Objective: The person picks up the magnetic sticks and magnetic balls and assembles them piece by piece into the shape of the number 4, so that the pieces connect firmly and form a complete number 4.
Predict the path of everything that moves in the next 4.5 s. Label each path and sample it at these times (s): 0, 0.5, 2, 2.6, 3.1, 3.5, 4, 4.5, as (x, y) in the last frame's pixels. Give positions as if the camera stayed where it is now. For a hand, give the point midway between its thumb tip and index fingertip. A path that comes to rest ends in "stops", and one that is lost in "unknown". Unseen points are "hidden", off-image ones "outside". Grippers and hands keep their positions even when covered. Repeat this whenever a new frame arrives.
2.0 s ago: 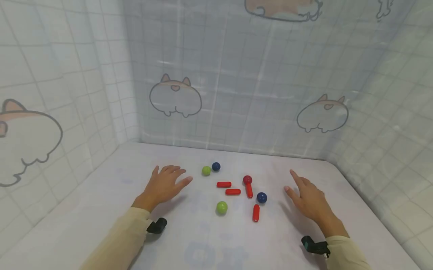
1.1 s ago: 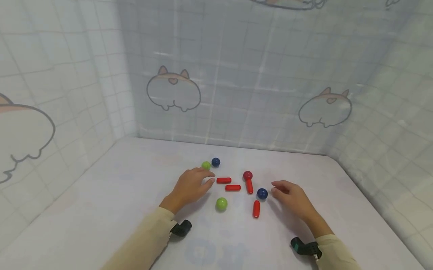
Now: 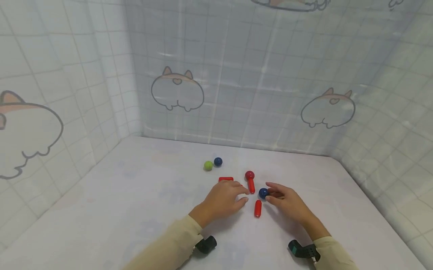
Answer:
red magnetic stick: (258, 208) (258, 208) (256, 211) (256, 211) (254, 208) (251, 202) (248, 201) (247, 197)
left hand: (243, 199) (252, 205) (255, 215) (254, 215) (254, 213) (250, 205) (247, 205) (244, 200)

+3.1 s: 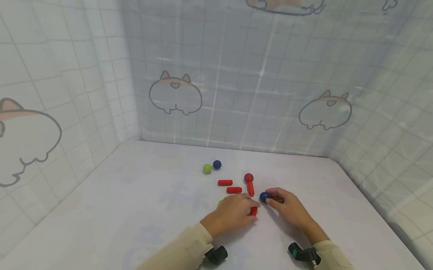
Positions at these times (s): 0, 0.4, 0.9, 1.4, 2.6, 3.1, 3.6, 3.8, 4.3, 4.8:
red magnetic stick: (254, 211) (250, 204) (247, 204) (246, 200) (251, 204) (251, 206) stops
left hand: (253, 216) (249, 208) (246, 208) (243, 203) (247, 206) stops
right hand: (261, 198) (261, 197) (262, 194) (261, 194) (264, 188) (262, 189) (260, 190) stops

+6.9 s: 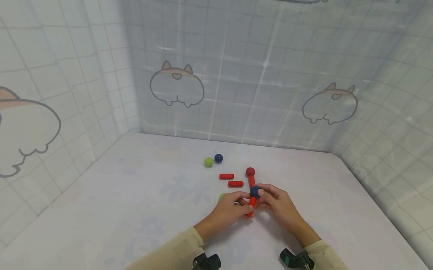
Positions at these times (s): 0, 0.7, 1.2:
left hand: (248, 204) (249, 196) (247, 194)

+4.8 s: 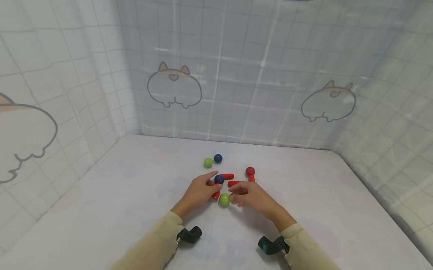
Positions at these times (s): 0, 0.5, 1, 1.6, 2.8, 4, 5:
left hand: (214, 181) (214, 181) (215, 183) (217, 184) (218, 188) stops
right hand: (222, 196) (220, 198) (218, 201) (217, 200) (219, 202) (218, 208) (217, 206)

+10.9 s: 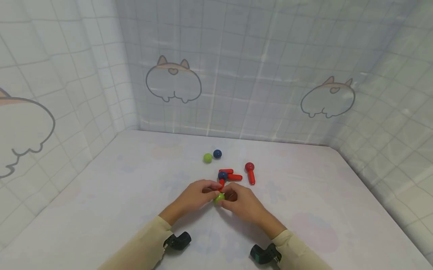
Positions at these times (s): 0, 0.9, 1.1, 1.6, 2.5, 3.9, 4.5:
right hand: (213, 200) (231, 181) (231, 177) (230, 171) (225, 179) stops

